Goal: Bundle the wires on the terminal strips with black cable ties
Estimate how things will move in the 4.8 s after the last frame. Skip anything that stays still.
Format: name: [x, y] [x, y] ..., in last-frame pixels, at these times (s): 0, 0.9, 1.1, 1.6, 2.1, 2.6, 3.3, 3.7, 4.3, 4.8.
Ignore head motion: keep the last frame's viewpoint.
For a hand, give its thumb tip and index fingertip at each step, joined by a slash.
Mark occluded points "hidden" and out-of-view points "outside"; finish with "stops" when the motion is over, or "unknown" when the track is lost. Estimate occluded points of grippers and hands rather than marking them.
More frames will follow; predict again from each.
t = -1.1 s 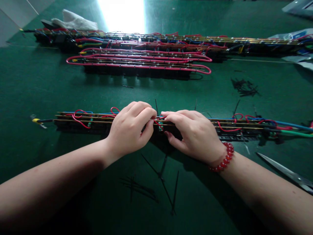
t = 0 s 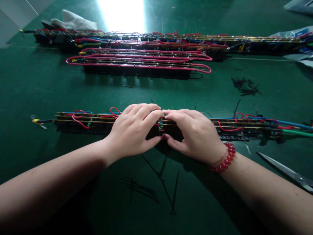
left hand: [160, 133]/[163, 115] [156, 131]/[157, 116] [157, 131]/[157, 115] [156, 134]/[162, 113] [155, 131]/[160, 116] [155, 132]/[160, 116] [154, 133]/[161, 115] [154, 133]/[161, 115] [158, 151]/[169, 159] [162, 157]/[162, 163]

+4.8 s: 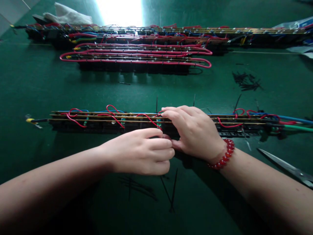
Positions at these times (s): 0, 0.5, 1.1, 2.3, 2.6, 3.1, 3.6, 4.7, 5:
black cable tie: hidden hidden [160, 117] [168, 113] [168, 114] [170, 114] [180, 111] [168, 114] [168, 114]
left hand: [161, 155]/[161, 161] [163, 155]/[159, 157] [162, 135]/[161, 135] [152, 119]/[152, 119] [154, 120]/[154, 118] [156, 124]/[156, 125] [151, 122]/[158, 120] [153, 123]/[156, 126] [154, 128]/[159, 126]
right hand: [163, 132]/[162, 117] [163, 133]/[161, 116] [163, 135]/[162, 119] [185, 113]/[184, 113] [189, 114]/[187, 119] [181, 112]/[186, 112] [179, 109]/[188, 106] [174, 113]/[177, 113] [174, 113]/[176, 113]

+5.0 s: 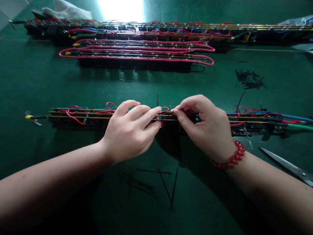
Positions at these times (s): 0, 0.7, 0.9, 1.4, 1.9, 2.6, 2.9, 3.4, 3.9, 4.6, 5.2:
black cable tie: [169, 112] [168, 113] [168, 113] [169, 113] [168, 113] [168, 114] [166, 117] [166, 117] [165, 118] [165, 119] [164, 121]
left hand: [155, 126]/[159, 124] [156, 127]/[156, 124] [157, 127]/[156, 124] [156, 126]/[156, 127] [158, 125]/[157, 126] [157, 124]/[158, 127] [156, 124]/[157, 127] [158, 120]/[157, 122] [159, 126]/[159, 128] [163, 132]/[164, 129] [157, 129]/[161, 131]
right hand: [175, 110]/[177, 111] [173, 113]/[172, 113] [173, 112]/[172, 114] [174, 113]/[173, 113] [175, 112]/[172, 113] [173, 113]/[170, 116] [171, 115]/[169, 119] [171, 117]/[169, 119] [171, 118]/[171, 118] [172, 118]/[169, 119] [172, 119]/[165, 119]

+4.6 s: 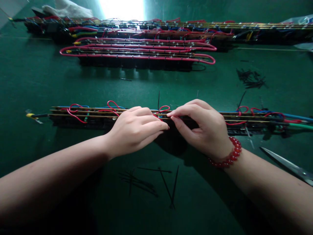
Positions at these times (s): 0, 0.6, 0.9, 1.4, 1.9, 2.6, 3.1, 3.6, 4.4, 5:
left hand: [164, 131]/[165, 128] [158, 128]/[162, 130] [151, 129]/[161, 129] [160, 130]/[158, 134] [162, 129]/[164, 130] [162, 123]/[160, 124] [160, 121]/[163, 124] [160, 121]/[162, 124] [161, 123]/[162, 126] [161, 123]/[165, 121]
right hand: [173, 117]/[170, 117] [174, 118]/[166, 118] [172, 118]/[166, 117] [173, 119]/[166, 117] [173, 119]/[168, 119] [172, 120]/[168, 123] [171, 122]/[168, 124] [170, 123]/[168, 125] [170, 124]/[165, 125] [171, 125]/[166, 127]

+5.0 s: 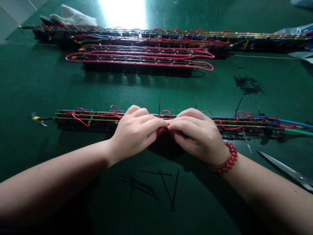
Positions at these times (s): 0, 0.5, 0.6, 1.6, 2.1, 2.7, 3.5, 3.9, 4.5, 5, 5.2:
black cable tie: [167, 127] [168, 129] [168, 129] [169, 129] [168, 129] [166, 129] [163, 133] [163, 133] [163, 133] [164, 128] [164, 130]
left hand: [162, 127]/[165, 126] [161, 128]/[163, 130] [162, 129]/[163, 130] [159, 127]/[163, 129] [159, 127]/[163, 128] [162, 131]/[161, 132] [164, 137]/[157, 142] [165, 137]/[155, 144] [164, 141]/[156, 146] [163, 134]/[159, 139] [165, 137]/[160, 140]
right hand: [171, 129]/[166, 131] [172, 131]/[167, 133] [172, 131]/[166, 132] [172, 130]/[170, 133] [172, 130]/[171, 132] [168, 132]/[169, 131] [166, 131]/[167, 125] [165, 130]/[168, 125] [169, 126]/[169, 125] [164, 132]/[164, 123] [164, 132]/[164, 123]

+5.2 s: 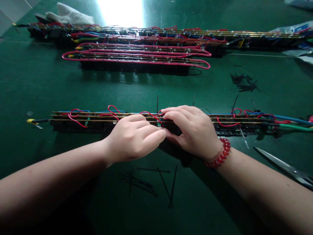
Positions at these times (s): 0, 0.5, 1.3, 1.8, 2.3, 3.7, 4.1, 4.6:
left hand: [163, 134]/[158, 137] [159, 132]/[160, 134] [158, 129]/[161, 133] [163, 136]/[163, 138] [162, 138]/[161, 137] stops
right hand: [161, 129]/[162, 120] [162, 130]/[162, 119] [163, 129]/[162, 119] [163, 126]/[163, 119] [163, 126]/[162, 118] [166, 124]/[166, 119] stops

